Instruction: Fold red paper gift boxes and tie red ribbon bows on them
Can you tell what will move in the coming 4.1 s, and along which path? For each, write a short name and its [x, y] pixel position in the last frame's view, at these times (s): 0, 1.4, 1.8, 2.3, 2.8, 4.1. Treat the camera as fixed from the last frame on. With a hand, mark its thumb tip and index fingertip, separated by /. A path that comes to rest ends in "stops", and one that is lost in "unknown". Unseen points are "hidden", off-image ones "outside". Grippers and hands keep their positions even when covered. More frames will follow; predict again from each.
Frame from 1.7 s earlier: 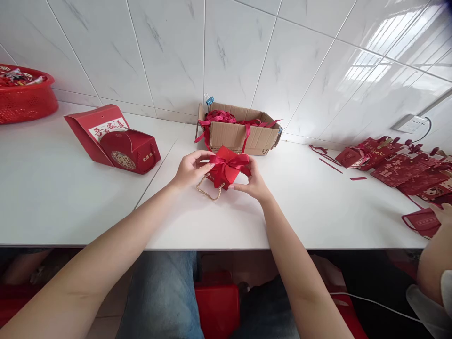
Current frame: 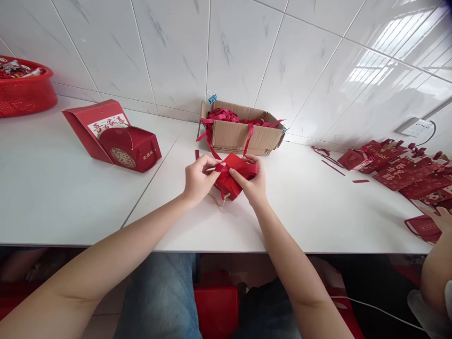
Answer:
red gift box with ribbon bow: [232, 176] [231, 176] [231, 176] [234, 177] [229, 170] [264, 164]
left hand: [225, 167]/[218, 169] [220, 169]/[210, 161] [219, 169]/[211, 161] [224, 180]/[224, 159] [217, 177]/[227, 151] [217, 177]/[214, 161]
right hand: [231, 169]/[245, 158] [232, 170]/[245, 161] [232, 170]/[245, 161] [238, 167]/[251, 160] [264, 165]/[251, 154] [254, 174]/[277, 167]

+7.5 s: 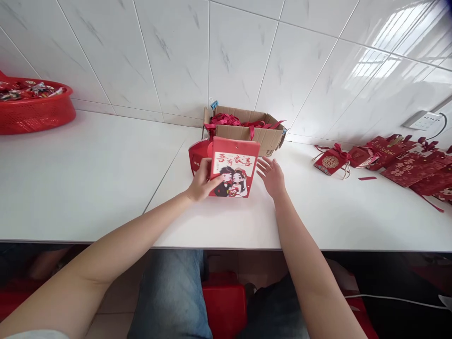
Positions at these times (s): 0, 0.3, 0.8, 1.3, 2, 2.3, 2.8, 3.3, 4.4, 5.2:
small red hexagonal box with gold emblem: [200, 155] [200, 155] [198, 148] [176, 140] stops
tall red gift box with wedding couple print: [234, 169] [240, 173] [288, 166] [294, 172] stops
gold handle strap: hidden hidden hidden hidden hidden hidden hidden hidden [245, 120] [233, 118]
left hand: [224, 178]/[218, 163] [230, 180]/[227, 164] [210, 165]/[202, 151] [222, 179]/[220, 164] [207, 157]/[197, 145] [206, 158]/[195, 145] [236, 136]/[224, 103] [235, 129]/[239, 122] [248, 115]/[247, 113] [230, 104]/[225, 105]
right hand: [272, 159]/[261, 158] [250, 169]/[252, 162] [292, 164]/[298, 168] [238, 134]/[247, 109] [233, 160]/[231, 154] [230, 164]/[229, 158] [230, 159]/[228, 154] [232, 158]/[229, 159] [232, 157]/[229, 155] [240, 144]/[240, 136]

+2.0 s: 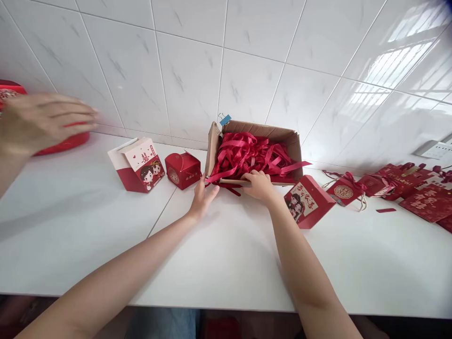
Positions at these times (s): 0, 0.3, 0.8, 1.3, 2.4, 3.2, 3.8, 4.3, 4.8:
gold handle strap: hidden hidden hidden hidden [256, 148] [247, 151] [249, 227] [248, 221] [248, 219]
left hand: [216, 186]/[206, 171] [215, 187]/[204, 172] [247, 165]/[237, 134] [245, 156]/[249, 149] [259, 143]/[258, 142] [245, 138]/[240, 138] [251, 206]/[250, 206] [248, 207]/[249, 205] [247, 205]/[245, 206]
right hand: [242, 188]/[241, 181] [239, 193]/[238, 185] [240, 187]/[238, 180] [242, 187]/[238, 185] [242, 185]/[238, 181] [251, 173]/[251, 164] [249, 206]/[243, 200] [247, 209]/[244, 202] [247, 208]/[244, 205]

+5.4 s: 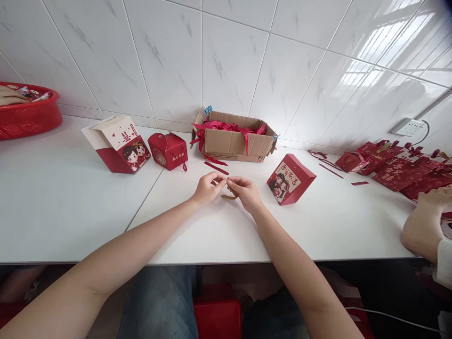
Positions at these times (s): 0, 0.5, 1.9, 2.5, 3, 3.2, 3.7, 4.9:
tall red gift box with wedding couple print: [290, 180] [290, 180] [290, 180] [290, 180] [290, 180] [290, 180] [290, 180] [225, 182]
left hand: [228, 181]/[226, 183] [227, 183]/[229, 180] [230, 180]/[226, 183] [229, 184]/[226, 187] [229, 184]/[227, 187] [228, 183]/[229, 185] [225, 179]/[224, 180] [215, 166]/[218, 163]
right hand: [228, 182]/[228, 180] [231, 181]/[225, 178] [226, 184]/[225, 182] [225, 186]/[228, 187] [226, 186]/[229, 187] [229, 184]/[231, 184] [240, 182]/[242, 182] unknown

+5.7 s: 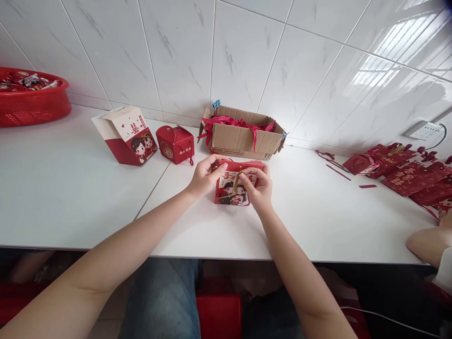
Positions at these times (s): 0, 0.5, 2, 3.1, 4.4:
gold handle strap: [235, 185] [234, 185] [240, 175] [240, 176] [227, 152]
left hand: [230, 165]/[229, 163] [231, 166]/[227, 168] [235, 174]/[227, 170] [236, 175]/[228, 170] [222, 139]/[217, 140]
right hand: [241, 174]/[243, 174] [242, 174]/[243, 174] [242, 177]/[250, 175] [242, 177]/[250, 174] [249, 173]/[259, 173]

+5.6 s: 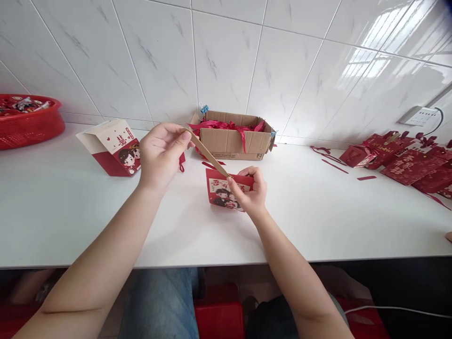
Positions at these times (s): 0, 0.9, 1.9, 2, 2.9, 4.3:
tall red gift box with wedding couple print: [227, 189] [225, 187] [224, 195] [224, 195] [225, 192] [218, 193]
gold handle strap: [208, 155] [221, 169] [219, 180] [219, 180] [215, 183] [212, 194]
left hand: [193, 135]/[187, 134] [227, 148]/[221, 133] [223, 181]/[224, 183] [223, 182]/[223, 185] [218, 183]/[222, 185] [214, 195]/[213, 191]
right hand: [230, 179]/[242, 179] [226, 185]/[232, 186] [223, 192]/[230, 190] [223, 192]/[229, 190] [222, 192]/[230, 192] [219, 194]/[221, 191]

